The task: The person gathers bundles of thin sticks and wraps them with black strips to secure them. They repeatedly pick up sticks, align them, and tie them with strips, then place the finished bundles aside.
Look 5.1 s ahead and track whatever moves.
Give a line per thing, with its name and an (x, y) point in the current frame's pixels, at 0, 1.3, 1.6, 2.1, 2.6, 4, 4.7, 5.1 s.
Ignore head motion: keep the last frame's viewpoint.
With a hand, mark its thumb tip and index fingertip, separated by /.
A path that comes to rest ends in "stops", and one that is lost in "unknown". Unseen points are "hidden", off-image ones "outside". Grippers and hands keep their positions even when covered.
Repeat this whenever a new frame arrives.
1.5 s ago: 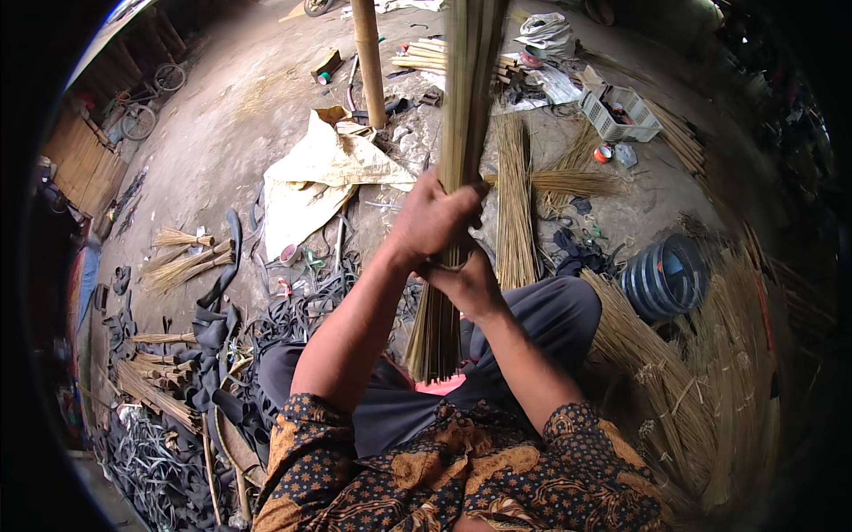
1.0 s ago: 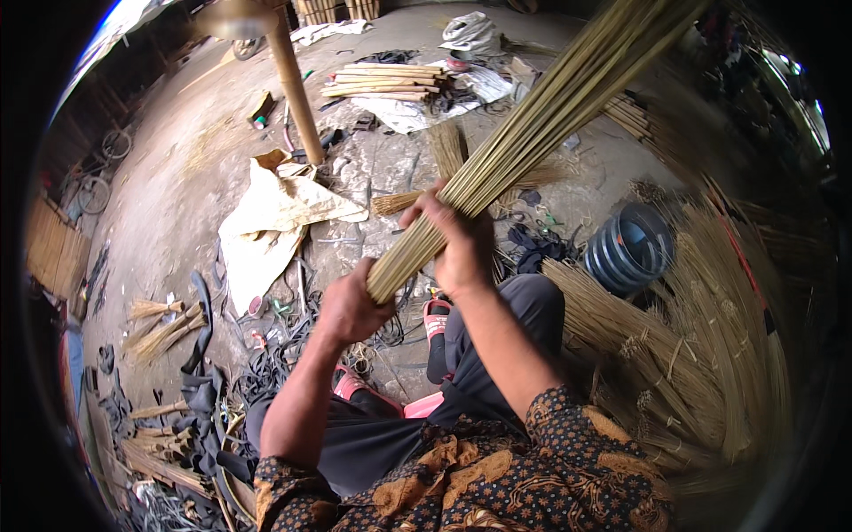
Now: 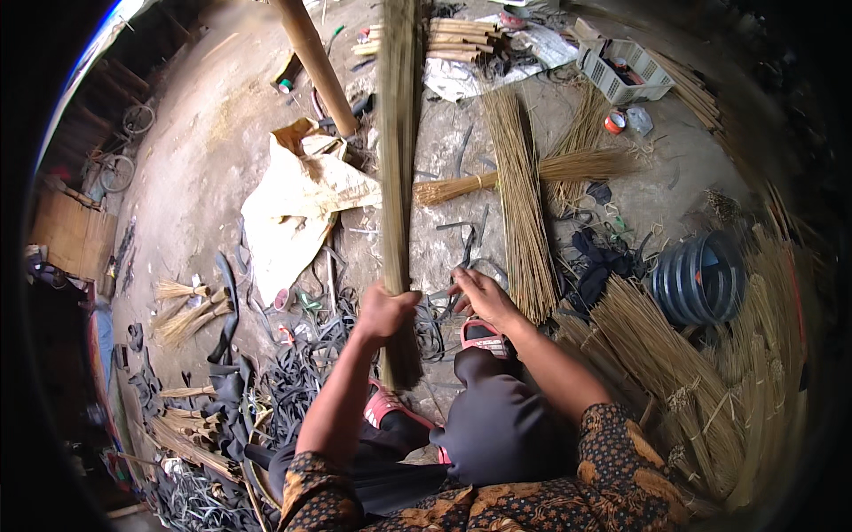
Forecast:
bundle of thin sticks: (397, 166) (459, 225) (458, 225) (457, 224) (444, 232) (363, 216) (496, 193) (503, 184)
loose bunch of greenish sticks: hidden hidden hidden hidden (464, 217) (467, 191) stops
left hand: (421, 296)/(410, 300) (457, 301)/(459, 300) (454, 301)/(458, 303) (456, 305)/(457, 306) (453, 302)/(457, 306) (408, 302)/(396, 303) (463, 240)/(446, 222) (461, 232)/(450, 234)
right hand: (458, 272)/(451, 278) (458, 290)/(456, 298) (459, 290)/(455, 298) (457, 290)/(454, 300) (460, 293)/(459, 301) (474, 264)/(514, 235) (427, 218)/(420, 192) (424, 216)/(417, 205)

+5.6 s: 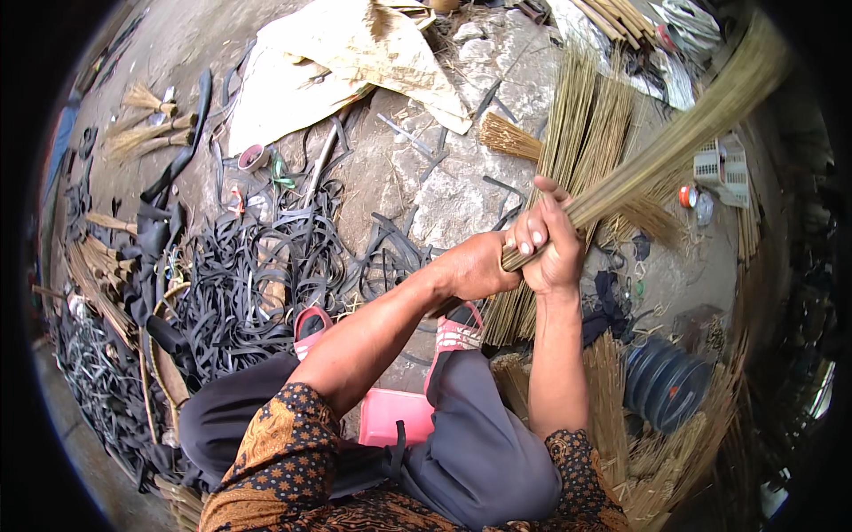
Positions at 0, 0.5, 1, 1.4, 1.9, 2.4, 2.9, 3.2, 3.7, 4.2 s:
bundle of thin sticks: (626, 180) (609, 172) (573, 166) (534, 163) (497, 148) (501, 154) (500, 151) (487, 131) (549, 176) (652, 290)
left hand: (523, 274)/(521, 253) (501, 287)/(485, 264) (493, 294)/(479, 275) (485, 275)/(479, 267) (479, 264)/(474, 273) (484, 265)/(481, 272) (480, 262)/(472, 269) (467, 243)/(452, 252) (494, 304)/(486, 301) (558, 265)/(545, 251)
right hand: (547, 197)/(533, 176) (527, 210)/(513, 210) (505, 209)/(495, 221) (528, 218)/(504, 212) (481, 237)/(472, 242) (482, 240)/(475, 245) (524, 238)/(509, 233) (543, 264)/(533, 263) (592, 246)/(587, 212) (600, 250)/(611, 218)

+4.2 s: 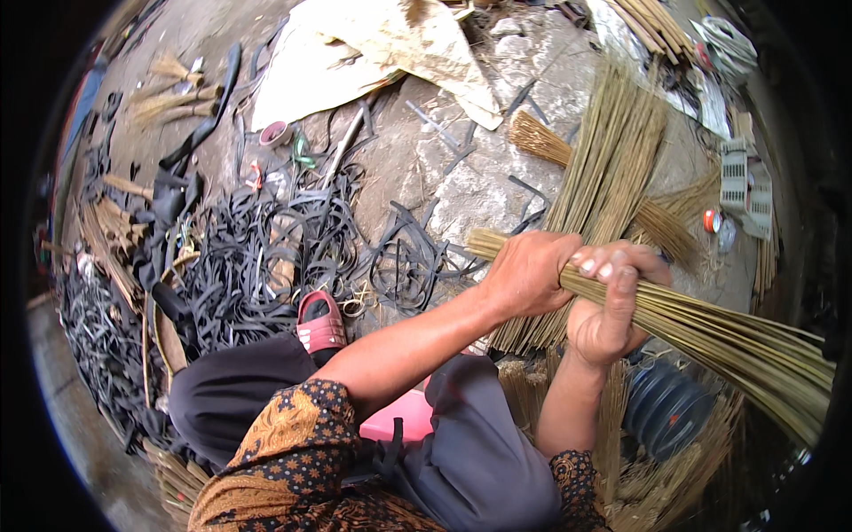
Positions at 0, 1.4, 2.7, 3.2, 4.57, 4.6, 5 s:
bundle of thin sticks: (672, 317) (612, 190) (542, 243) (550, 343) (574, 372) (570, 359) (552, 352)
black rubber strip: hidden hidden (332, 385) (344, 402) (396, 384) (396, 384) (390, 361)
left hand: (577, 277)/(566, 261) (496, 247)/(483, 229) (347, 321)/(327, 313) (342, 355)/(318, 289) (399, 405)/(380, 373) (397, 391)/(376, 362) (393, 369)/(386, 352)
right hand: (625, 268)/(641, 236) (612, 218)/(570, 160) (360, 437)/(338, 412) (369, 436)/(356, 421) (428, 425)/(443, 394) (417, 424)/(434, 391) (380, 376)/(392, 376)

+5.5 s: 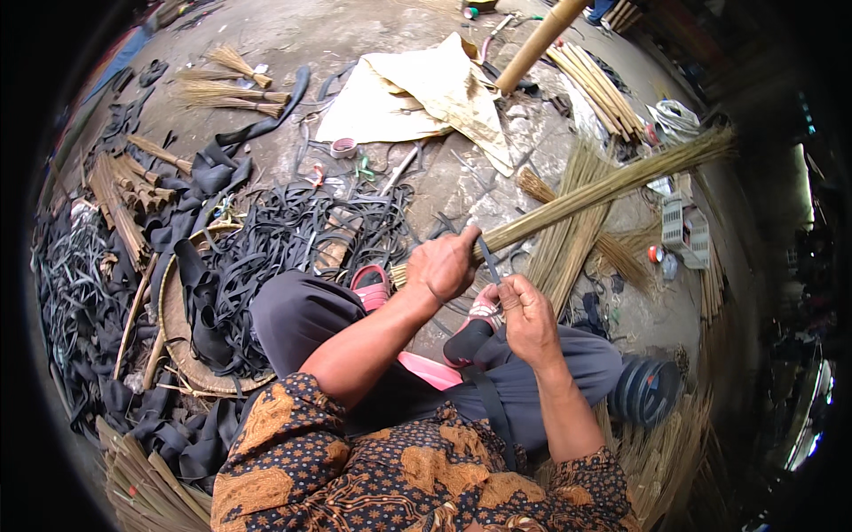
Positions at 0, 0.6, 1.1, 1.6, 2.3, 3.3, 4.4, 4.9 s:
bundle of thin sticks: (572, 202) (635, 270) (596, 224) (589, 201) (604, 195) (623, 227) (608, 231) (608, 231)
black rubber strip: (486, 255) (510, 305) (488, 249) (483, 250) (506, 262) (512, 274) (511, 268) (504, 263)
left hand: (471, 257)/(470, 238) (517, 343)/(510, 327) (479, 273)/(469, 265) (471, 257)/(475, 236) (503, 289)/(490, 270) (514, 302)/(511, 269) (527, 287)/(511, 290) (505, 282)/(494, 261)
right hand: (503, 284)/(496, 290) (514, 293)/(515, 273) (488, 250)/(492, 251) (496, 268)/(492, 271) (516, 278)/(511, 263) (526, 276)/(509, 261) (536, 285)/(533, 277) (521, 253)/(528, 250)

